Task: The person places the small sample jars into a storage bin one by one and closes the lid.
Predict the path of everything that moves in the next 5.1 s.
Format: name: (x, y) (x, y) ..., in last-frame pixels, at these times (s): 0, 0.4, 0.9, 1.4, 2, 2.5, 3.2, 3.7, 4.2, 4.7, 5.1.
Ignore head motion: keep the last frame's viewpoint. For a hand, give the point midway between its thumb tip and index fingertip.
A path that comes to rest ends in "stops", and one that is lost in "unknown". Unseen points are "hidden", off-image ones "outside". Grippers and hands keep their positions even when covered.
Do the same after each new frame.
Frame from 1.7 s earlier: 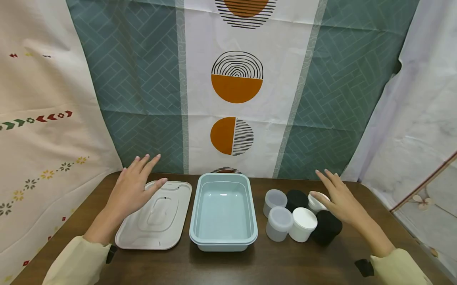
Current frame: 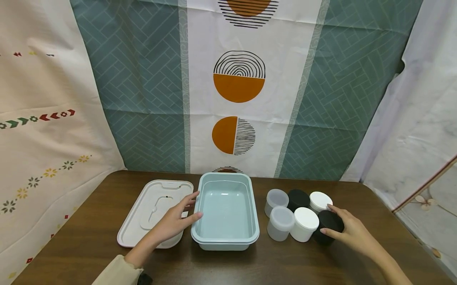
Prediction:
black plastic jar: (328, 226) (329, 227) (332, 225) (335, 213) (321, 202) (297, 198) (264, 200) (246, 204) (236, 213) (235, 221) (237, 223)
right hand: (323, 219) (324, 219) (327, 216) (331, 204) (316, 193) (292, 189) (258, 191) (239, 196) (228, 207) (227, 217) (230, 219)

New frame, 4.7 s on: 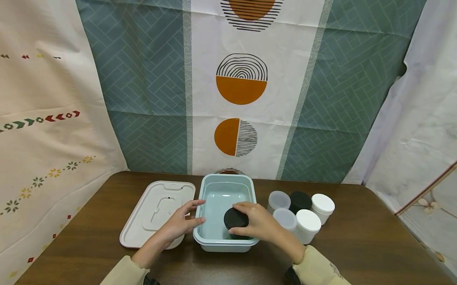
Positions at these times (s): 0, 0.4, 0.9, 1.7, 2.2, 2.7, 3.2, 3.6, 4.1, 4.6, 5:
white plastic jar: (322, 207) (322, 207) (322, 207) (322, 207) (322, 207) (322, 207) (324, 205) (327, 199) (325, 190) (304, 187) (282, 188)
right hand: (229, 219) (232, 220) (245, 212) (297, 196) (317, 195) (318, 202) (321, 200) (327, 192) (324, 182) (301, 179) (280, 180)

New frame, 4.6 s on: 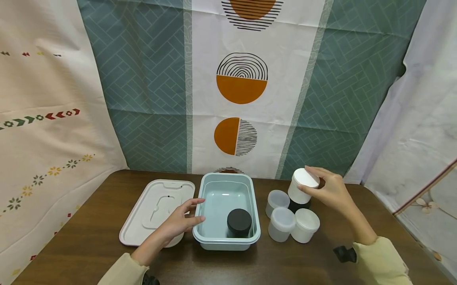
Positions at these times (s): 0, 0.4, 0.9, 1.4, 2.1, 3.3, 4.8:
white plastic jar: (303, 186) (282, 187) (255, 190) (231, 194) (217, 210) (215, 222) (215, 223)
right hand: (300, 178) (279, 180) (252, 183) (227, 187) (211, 204) (208, 223) (289, 205)

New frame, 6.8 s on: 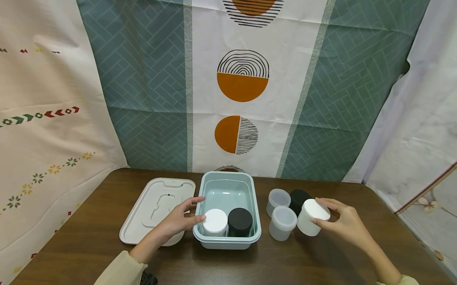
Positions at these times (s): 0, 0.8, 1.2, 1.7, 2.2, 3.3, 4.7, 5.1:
white plastic jar: (313, 217) (307, 202) (290, 196) (267, 189) (249, 187) (239, 199) stops
right hand: (312, 212) (307, 194) (290, 188) (266, 183) (247, 181) (234, 198) (263, 188) (288, 189)

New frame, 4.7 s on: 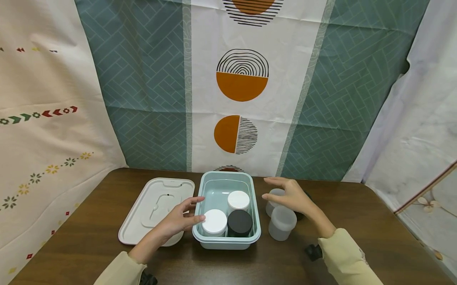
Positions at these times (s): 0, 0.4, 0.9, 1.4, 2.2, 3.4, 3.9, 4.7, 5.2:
black plastic jar: (301, 207) (301, 207) (301, 207) (300, 204) (305, 198) (286, 182) (261, 182) (224, 188) (216, 196)
right hand: (263, 188) (287, 189) (299, 197) (298, 199) (305, 191) (286, 174) (260, 175) (223, 182) (213, 193)

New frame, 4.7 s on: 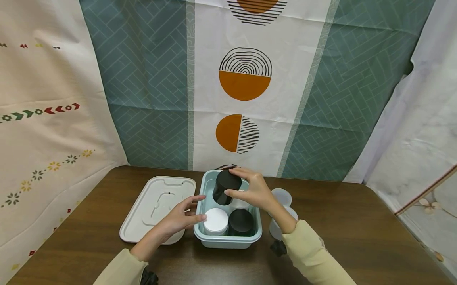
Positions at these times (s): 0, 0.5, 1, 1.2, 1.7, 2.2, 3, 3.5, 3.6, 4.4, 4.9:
black plastic jar: (226, 187) (218, 195) (217, 199) stops
translucent plastic jar: (277, 229) (277, 229) (277, 229) (277, 229) (277, 229) (277, 229) (277, 229) (277, 229) (277, 229) (288, 224) (292, 217)
right hand: (225, 181) (215, 192) (213, 197) (213, 197) (215, 199) (223, 194) (273, 195) (285, 211) (285, 214) (284, 218) (288, 211)

